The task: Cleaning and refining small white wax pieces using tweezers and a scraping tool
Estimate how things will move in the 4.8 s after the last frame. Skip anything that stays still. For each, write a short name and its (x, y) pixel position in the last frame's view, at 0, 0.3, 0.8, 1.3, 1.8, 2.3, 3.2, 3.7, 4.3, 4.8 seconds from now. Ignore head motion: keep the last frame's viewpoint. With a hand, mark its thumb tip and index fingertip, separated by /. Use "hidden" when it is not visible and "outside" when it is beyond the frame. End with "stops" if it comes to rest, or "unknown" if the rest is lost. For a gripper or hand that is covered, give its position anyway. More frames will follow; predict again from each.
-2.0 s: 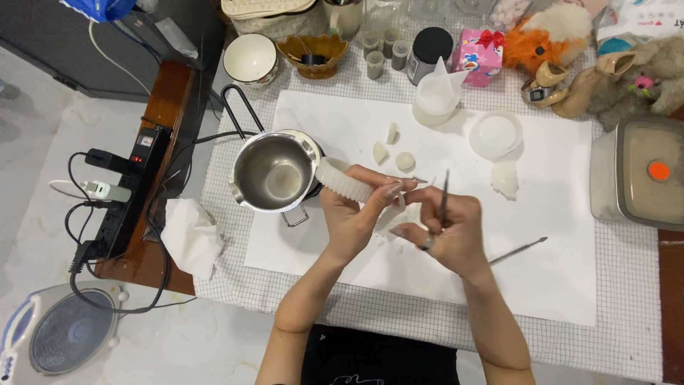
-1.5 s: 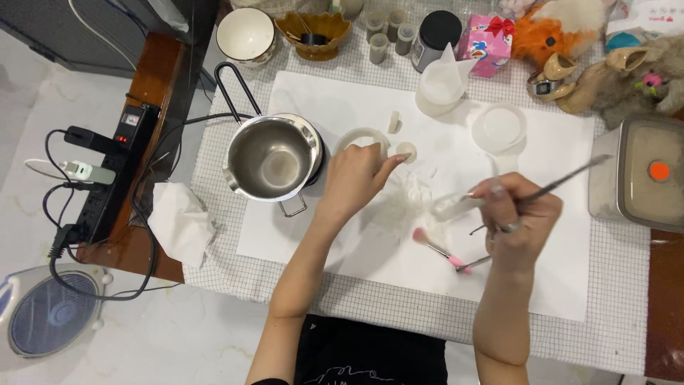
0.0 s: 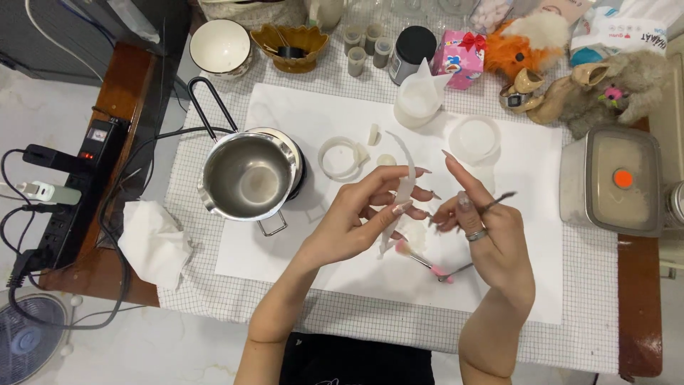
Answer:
translucent white flexible strip: (403, 190) (401, 186) (413, 193) (422, 188) (411, 217) (416, 229) (419, 225) (412, 228) (416, 234) (409, 228)
slim metal scraping tool: (477, 212) (470, 215) (466, 211) (451, 222) (457, 254) (451, 252) (454, 244) (461, 261) (453, 257) (454, 259)
left hand: (405, 209)/(422, 172) (401, 203)/(410, 215) (409, 206)/(426, 188) (405, 201)/(421, 185) (402, 210)/(409, 223) (408, 229)/(399, 259) (421, 232)/(410, 270) (406, 223)/(416, 249) (411, 232)/(416, 254) (401, 225)/(414, 248)
right hand: (462, 199)/(446, 164) (454, 200)/(442, 161) (451, 208)/(439, 171) (444, 224)/(440, 187) (437, 251)/(427, 219) (431, 250)/(421, 224) (434, 234)/(429, 220) (445, 253)/(432, 213) (430, 248)/(418, 228) (436, 251)/(421, 219)

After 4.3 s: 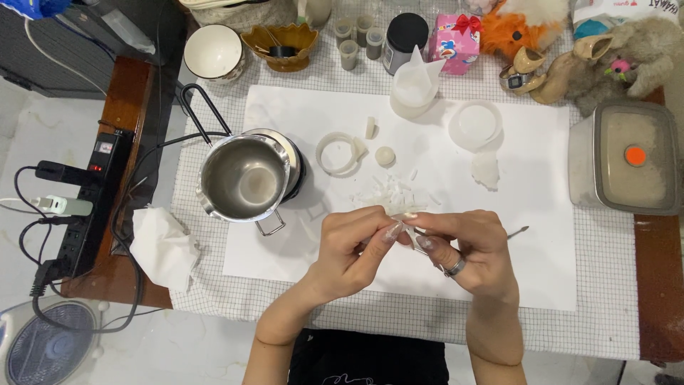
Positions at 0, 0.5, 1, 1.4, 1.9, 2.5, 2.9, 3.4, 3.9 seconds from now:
translucent white flexible strip: (403, 225) (395, 219) (400, 233) (401, 231) (394, 234) (404, 218) (389, 219) (395, 225) (399, 220)
left hand: (397, 223)/(405, 245) (387, 216)/(402, 239) (391, 225)/(397, 245) (392, 224)/(407, 238) (391, 225)/(398, 232) (396, 218)/(413, 219) (383, 215)/(398, 230) (389, 222)/(396, 242) (389, 222)/(404, 234)
right hand: (422, 238)/(408, 219) (427, 241)/(410, 210) (419, 245)/(404, 228) (426, 225)/(415, 208) (411, 243)/(396, 219) (415, 227)/(407, 210) (422, 240)/(411, 198) (418, 239)/(405, 221) (430, 241)/(422, 200)

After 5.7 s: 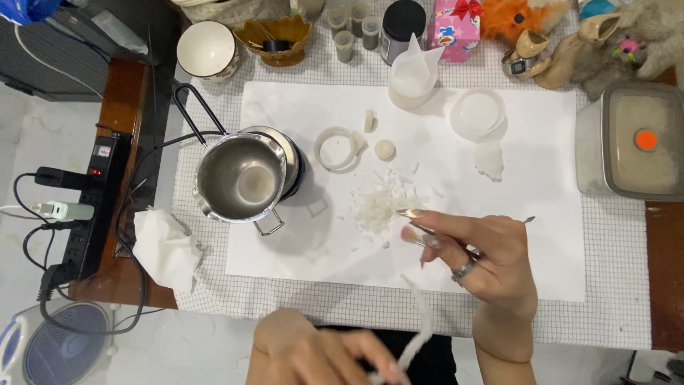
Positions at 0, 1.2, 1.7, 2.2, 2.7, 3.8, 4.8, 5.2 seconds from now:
translucent white flexible strip: (420, 334) hidden (391, 184) (403, 240) stops
slim metal scraping tool: (449, 242) (447, 229) (451, 215) (444, 250) (443, 247) (445, 248) (450, 247) (451, 254)
right hand: (433, 236)/(422, 219) (452, 224)/(409, 190) (446, 208)/(425, 184) (431, 250)/(408, 220) (428, 248)/(405, 227) (426, 244)/(402, 223) (432, 242)/(405, 219) (434, 244)/(404, 223)

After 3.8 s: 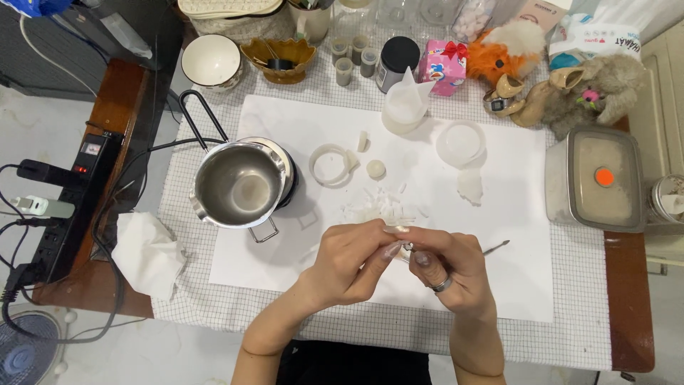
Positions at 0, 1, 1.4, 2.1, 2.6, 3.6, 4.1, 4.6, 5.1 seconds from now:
translucent white flexible strip: (400, 246) (398, 244) (398, 247) (396, 241) (403, 238) (402, 229) (400, 233) (402, 229) (400, 237)
slim metal scraping tool: (437, 258) (442, 257) (443, 263) (440, 256) (438, 250) (440, 243) (442, 250) (440, 240) (443, 251)
left hand: (395, 242)/(403, 250) (402, 245)/(411, 241) (400, 248)/(408, 246) (401, 243)/(410, 237) (406, 247)/(414, 239) (403, 238)/(409, 233) stops
right hand: (420, 254)/(398, 233) (426, 252)/(401, 229) (427, 253)/(401, 232) (424, 248)/(400, 222) (422, 236)/(406, 218) (424, 232)/(406, 218) (425, 242)/(399, 218) (423, 231)/(405, 216) (423, 244)/(399, 222)

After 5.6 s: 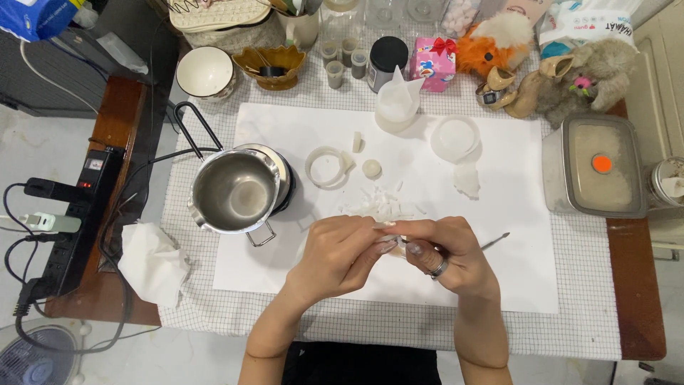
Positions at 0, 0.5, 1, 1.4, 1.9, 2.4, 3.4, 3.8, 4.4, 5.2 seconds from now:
translucent white flexible strip: (389, 238) (393, 226) (386, 232) (385, 237) (383, 217) (379, 222) (395, 227) (385, 230) (384, 227) (374, 223)
slim metal scraping tool: (433, 248) (430, 234) (431, 241) (429, 244) (421, 231) (429, 251) (432, 225) (431, 241) (429, 237) (441, 223)
left hand: (388, 240)/(390, 239) (392, 234)/(397, 230) (391, 237)/(394, 228) (387, 240)/(392, 235) (383, 226)/(386, 230) (376, 229)/(381, 236) (391, 235)/(392, 239) (384, 234)/(386, 240) (386, 229)/(388, 228) (357, 214)/(363, 243)
right hand: (414, 242)/(391, 227) (411, 224)/(398, 207) (412, 232)/(388, 218) (410, 237)/(388, 226) (399, 222)/(384, 204) (406, 244)/(386, 209) (416, 218)/(397, 203) (410, 236)/(385, 223) (408, 232)/(390, 218) (428, 222)/(408, 204)

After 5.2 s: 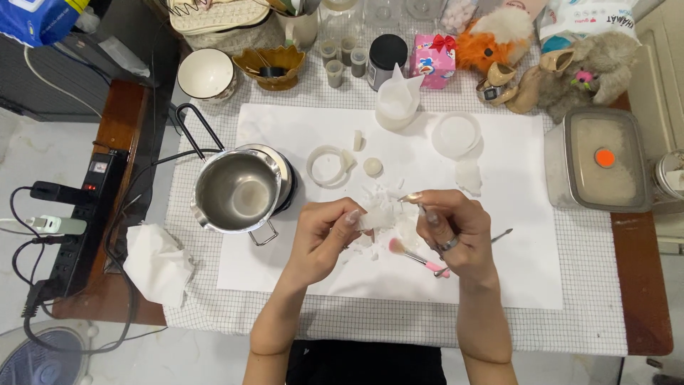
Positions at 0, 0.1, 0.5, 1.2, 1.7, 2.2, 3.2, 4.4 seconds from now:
translucent white flexible strip: (374, 219) (373, 217) (385, 227) (378, 225) (388, 227) (384, 211) (378, 208) (374, 211)
slim metal scraping tool: (440, 218) (440, 239) (431, 243) (433, 244) (430, 235) (435, 209) (443, 224) (443, 242)
left hand: (356, 210)/(363, 239) (355, 210)/(365, 237) (369, 215)/(368, 246) (382, 228)/(386, 225) (384, 225)/(385, 223) (382, 213)/(388, 211) (365, 211)/(379, 216) (396, 227)/(396, 197)
right hand: (428, 217)/(408, 200) (423, 232)/(404, 201) (412, 239)/(390, 216) (414, 239)/(389, 217) (411, 231)/(390, 220) (428, 200)/(409, 177) (411, 213)/(424, 235) (415, 229)/(410, 227)

